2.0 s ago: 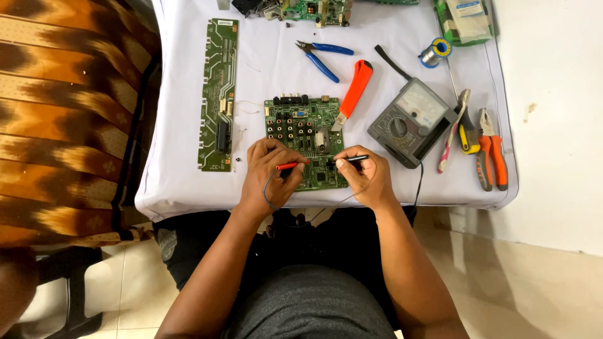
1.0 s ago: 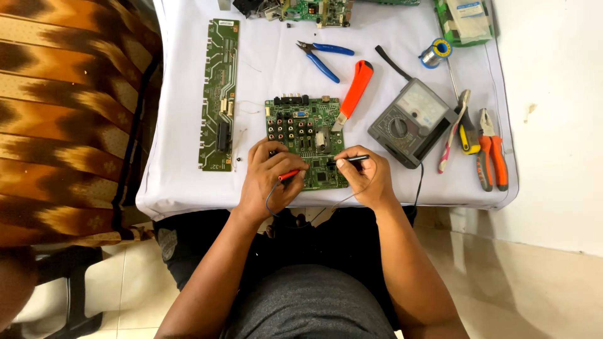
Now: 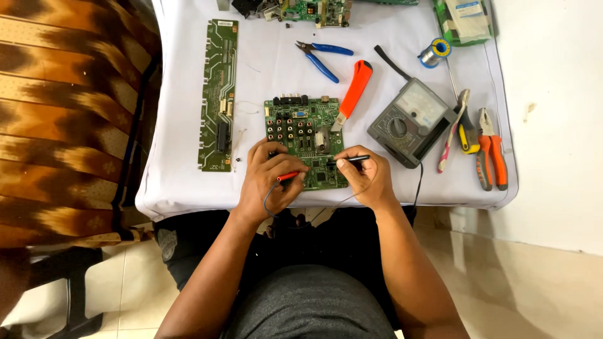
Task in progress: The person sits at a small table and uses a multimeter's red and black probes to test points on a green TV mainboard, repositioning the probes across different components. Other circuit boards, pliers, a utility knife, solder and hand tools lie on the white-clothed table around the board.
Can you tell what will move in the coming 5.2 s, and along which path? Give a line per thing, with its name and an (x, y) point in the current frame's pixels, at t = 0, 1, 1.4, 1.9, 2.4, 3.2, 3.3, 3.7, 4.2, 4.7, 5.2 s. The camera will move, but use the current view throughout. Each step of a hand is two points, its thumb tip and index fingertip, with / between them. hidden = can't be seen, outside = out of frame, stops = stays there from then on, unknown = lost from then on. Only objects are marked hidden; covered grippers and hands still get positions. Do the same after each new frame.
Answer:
red multimeter probe: (289, 175) (289, 174) (289, 174) (289, 175) (290, 174) (263, 162) stops
black multimeter probe: (351, 158) (353, 160) (342, 160) (350, 159) (347, 174) (347, 172) (347, 172) (343, 175) (338, 175) (333, 177) (337, 185)
left hand: (305, 172)/(307, 171) (303, 172)/(306, 170) (304, 172)/(307, 169) (304, 172)/(307, 169) (304, 171)/(307, 169) (275, 160)/(276, 160) stops
right hand: (338, 162)/(336, 162) (339, 162)/(336, 160) (332, 161)/(329, 160) (337, 160)/(336, 159) (334, 172)/(334, 170) (335, 173)/(334, 168) (334, 174)/(333, 169) (331, 174)/(328, 168) (328, 176)/(325, 170) (324, 177)/(322, 173) (324, 185)/(321, 180)

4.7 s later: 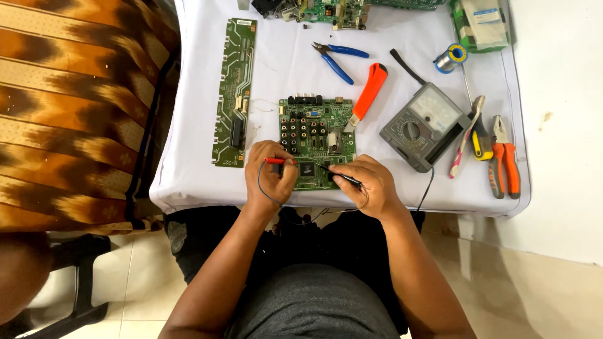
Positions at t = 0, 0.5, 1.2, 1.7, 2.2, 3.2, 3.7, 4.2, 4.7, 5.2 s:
red multimeter probe: (277, 161) (277, 161) (276, 161) (277, 161) (277, 161) (284, 167) (283, 166) (284, 167) (290, 170) (294, 169)
black multimeter probe: (344, 177) (348, 184) (344, 191) (346, 186) (353, 176) (362, 164) (351, 154) (350, 156) (356, 157) (363, 166)
left hand: (288, 160)/(289, 161) (289, 161)/(289, 162) (289, 161)/(289, 162) (289, 161)/(289, 162) (287, 160)/(288, 159) (295, 165)/(295, 162) (295, 165)/(295, 162) (295, 166)/(295, 164) (302, 168)/(301, 168) (305, 170)/(303, 168)
right hand: (335, 176)/(333, 172) (334, 184)/(332, 180) (322, 188)/(319, 184) (334, 186)/(330, 182) (344, 178)/(341, 172) (351, 164)/(351, 162) (340, 154)/(337, 154) (339, 158)/(337, 158) (348, 157)/(345, 158) (353, 164)/(350, 166)

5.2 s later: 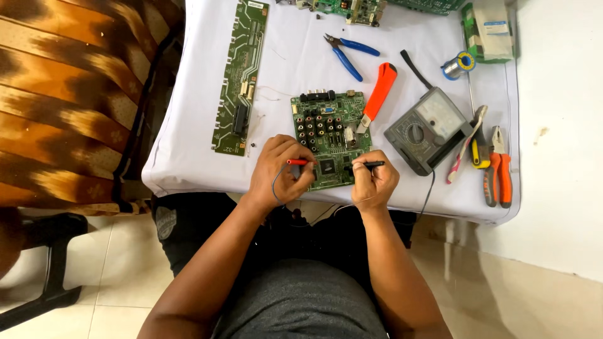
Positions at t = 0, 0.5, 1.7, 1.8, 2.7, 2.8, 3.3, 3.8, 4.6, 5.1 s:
red multimeter probe: (300, 162) (302, 171) (289, 159) stops
black multimeter probe: (367, 164) (360, 164) (345, 174) stops
left hand: (311, 163)/(310, 161) (316, 168)/(315, 168) (301, 159)/(302, 157) (300, 158)/(301, 158) (302, 159)/(302, 160) (304, 159)/(303, 159) (302, 161)/(301, 160) (301, 157)/(300, 156) stops
right hand: (358, 162)/(354, 164) (350, 158)/(346, 161) (332, 170)/(333, 170) (331, 170)/(330, 168) stops

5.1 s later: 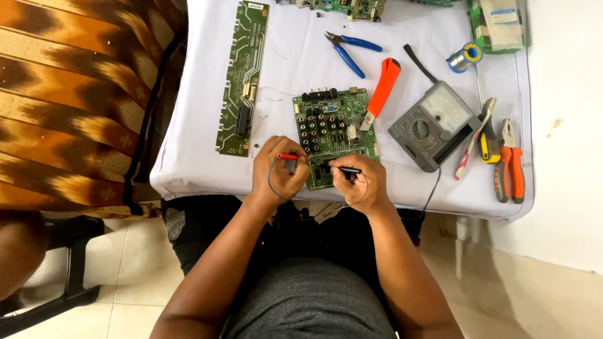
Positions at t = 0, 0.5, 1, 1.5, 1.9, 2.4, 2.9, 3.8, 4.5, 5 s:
black multimeter probe: (345, 169) (346, 166) (344, 161) (343, 161) (344, 161) (344, 163) (355, 162) (390, 149) (392, 143) (387, 141)
green TV mainboard: (336, 137) (336, 137) (336, 137) (336, 137) (336, 137) (336, 137) (336, 137) (334, 138) (319, 136) (319, 136)
left hand: (301, 155)/(302, 157) (303, 158)/(302, 158) (304, 163)/(303, 163) (303, 164)/(303, 164) (304, 163)/(305, 165) (306, 166)/(306, 167) (306, 165)/(306, 167) (300, 151)/(301, 147) (295, 144)/(295, 140) (295, 145)/(295, 141)
right hand: (330, 166)/(331, 163) (334, 164)/(333, 161) (331, 161)/(329, 157) (329, 161)/(328, 159) (329, 162)/(328, 160) (330, 164)/(330, 161) (343, 161)/(340, 159) (383, 147)/(383, 140) (389, 143)/(388, 134) (382, 140)/(378, 130)

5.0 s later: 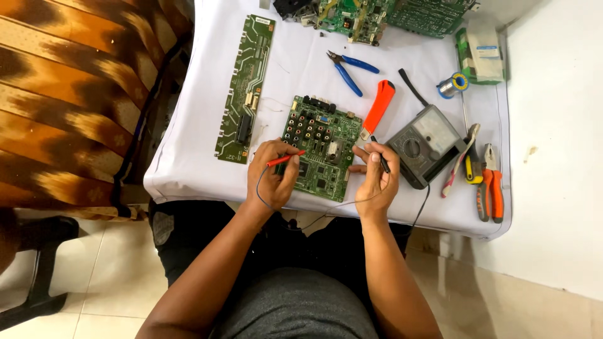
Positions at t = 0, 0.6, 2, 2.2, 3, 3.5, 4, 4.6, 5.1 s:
red multimeter probe: (284, 159) (283, 160) (281, 158) (282, 159) (279, 173) (276, 170) (273, 155) (275, 155) (268, 153)
black multimeter probe: (382, 157) (378, 158) (376, 157) (378, 158) (351, 168) (354, 165) (344, 171) (367, 148) (349, 145)
green TV mainboard: (318, 148) (317, 147) (322, 150) (322, 151) (322, 152) (324, 149) (317, 147) (308, 147) (301, 150)
orange utility knife: (377, 111) (378, 110) (391, 92) stops
left hand: (295, 155)/(295, 152) (296, 156)/(295, 152) (292, 154)/(292, 151) (292, 155)/(292, 151) (290, 168)/(293, 163) (286, 165)/(288, 161) (279, 149)/(282, 145) (283, 151)/(283, 146) (274, 150)/(276, 146)
right hand: (377, 156)/(374, 146) (374, 155)/(371, 146) (373, 157)/(371, 148) (376, 156)/(373, 146) (336, 162)/(341, 156) (339, 159)/(345, 153) (326, 169)/(330, 160) (347, 165)/(367, 135) (309, 191)/(346, 134)

